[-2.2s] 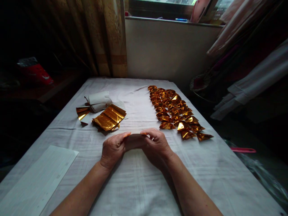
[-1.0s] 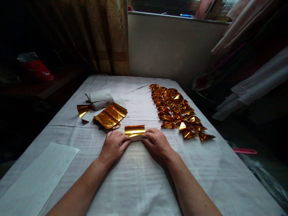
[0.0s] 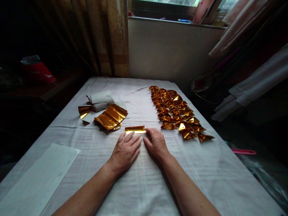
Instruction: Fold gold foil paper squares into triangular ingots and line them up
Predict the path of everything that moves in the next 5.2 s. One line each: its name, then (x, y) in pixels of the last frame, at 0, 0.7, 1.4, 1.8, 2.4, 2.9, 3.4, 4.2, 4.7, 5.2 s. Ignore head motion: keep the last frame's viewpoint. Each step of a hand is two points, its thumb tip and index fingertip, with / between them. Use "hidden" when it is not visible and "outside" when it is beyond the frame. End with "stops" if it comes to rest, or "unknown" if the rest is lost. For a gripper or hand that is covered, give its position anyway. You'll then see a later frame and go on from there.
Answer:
gold foil paper square: (135, 133) (135, 134) (135, 134) (135, 134) (136, 135) (137, 143) (138, 141) stops
left hand: (139, 148)/(143, 141) (130, 152)/(133, 144) (129, 151)/(133, 144) (125, 145)/(125, 135) (126, 141)/(129, 138) (125, 137)/(125, 128) (138, 158)/(140, 145) (136, 156)/(140, 146) (130, 146)/(136, 138) (128, 143)/(131, 130)
right hand: (146, 137)/(144, 130) (146, 136)/(144, 131) (145, 153)/(143, 139) (147, 146)/(146, 132) (147, 143)/(145, 135) (149, 138)/(145, 139) (148, 135)/(145, 135) (147, 150)/(144, 147) (146, 141)/(143, 139) (144, 141)/(144, 143)

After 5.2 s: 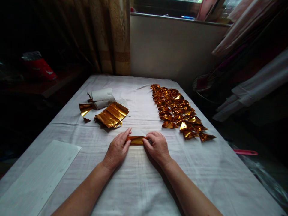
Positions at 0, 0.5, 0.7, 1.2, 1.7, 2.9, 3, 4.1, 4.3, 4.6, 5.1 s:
left hand: (129, 141)/(132, 128) (137, 151)/(140, 143) (138, 153)/(140, 142) (139, 162)/(139, 142) (130, 164)/(132, 143) (132, 163)/(133, 145) (132, 162)/(133, 145) (136, 149)/(133, 144) (133, 143)/(133, 143) stops
right hand: (145, 139)/(145, 141) (145, 139)/(145, 141) (146, 138)/(145, 134) (137, 155)/(137, 139) (143, 154)/(143, 140) (144, 154)/(144, 139) (143, 153)/(143, 139) (139, 145)/(137, 147) (139, 145)/(138, 148) (140, 143)/(139, 146) (140, 142)/(139, 142)

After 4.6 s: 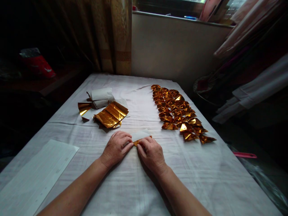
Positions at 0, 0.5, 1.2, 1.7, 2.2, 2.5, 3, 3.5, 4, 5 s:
left hand: (132, 143)/(132, 144) (133, 143)/(131, 144) (132, 142)/(131, 143) (129, 141)/(131, 141) (135, 143)/(132, 140) (133, 141)/(133, 140) (138, 146)/(137, 144) (136, 145)/(137, 141) (136, 151)/(141, 148) (138, 154)/(143, 150)
right hand: (139, 144)/(138, 147) (139, 144)/(138, 144) (137, 144)/(138, 146) (142, 147)/(140, 148) (141, 146)/(140, 148) (141, 146)/(140, 148) (153, 146)/(148, 140) (150, 146)/(145, 140) (146, 147)/(144, 145) (143, 142)/(146, 142)

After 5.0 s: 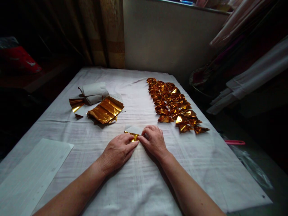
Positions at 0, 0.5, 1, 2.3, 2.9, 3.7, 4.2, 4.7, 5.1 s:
left hand: (134, 147)/(139, 143) (134, 148)/(139, 143) (134, 148)/(139, 143) (127, 139)/(130, 136) (129, 140)/(129, 140) (128, 135)/(128, 132) (129, 137)/(131, 136) stops
right hand: (139, 136)/(142, 136) (137, 134)/(142, 134) (142, 136)/(142, 135) (137, 142)/(138, 139) (142, 139)/(139, 139) (142, 133)/(142, 133) (144, 133)/(142, 134) (129, 147)/(130, 132) (137, 146)/(138, 131)

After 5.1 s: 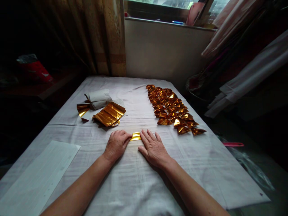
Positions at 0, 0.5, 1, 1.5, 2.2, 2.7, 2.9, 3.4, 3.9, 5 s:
left hand: (131, 138)/(132, 138) (122, 144)/(127, 142) (139, 154)/(138, 138) (134, 142)/(133, 141) (138, 140)/(139, 134) (135, 136)/(138, 136) (130, 136)/(136, 137) (133, 142)/(136, 134) (132, 141)/(134, 133) (131, 142)/(133, 132)

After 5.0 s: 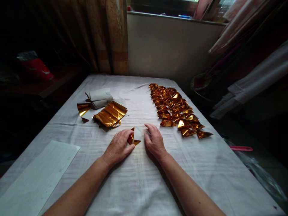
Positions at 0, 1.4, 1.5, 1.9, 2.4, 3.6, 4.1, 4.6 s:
gold foil paper square: (135, 136) (135, 135) (135, 135) (134, 136) (134, 135) (131, 136) stops
left hand: (132, 144)/(134, 134) (131, 143)/(137, 141) (131, 142)/(137, 141) (127, 141)/(137, 139) (133, 144)/(138, 142) (126, 142)/(125, 140) (127, 145)/(127, 142) (127, 141)/(126, 143)
right hand: (147, 133)/(144, 125) (147, 140)/(141, 131) (146, 140)/(140, 131) (143, 140)/(137, 132) (143, 138)/(137, 130) (138, 144)/(134, 144) (140, 141)/(134, 137) (137, 142)/(133, 136)

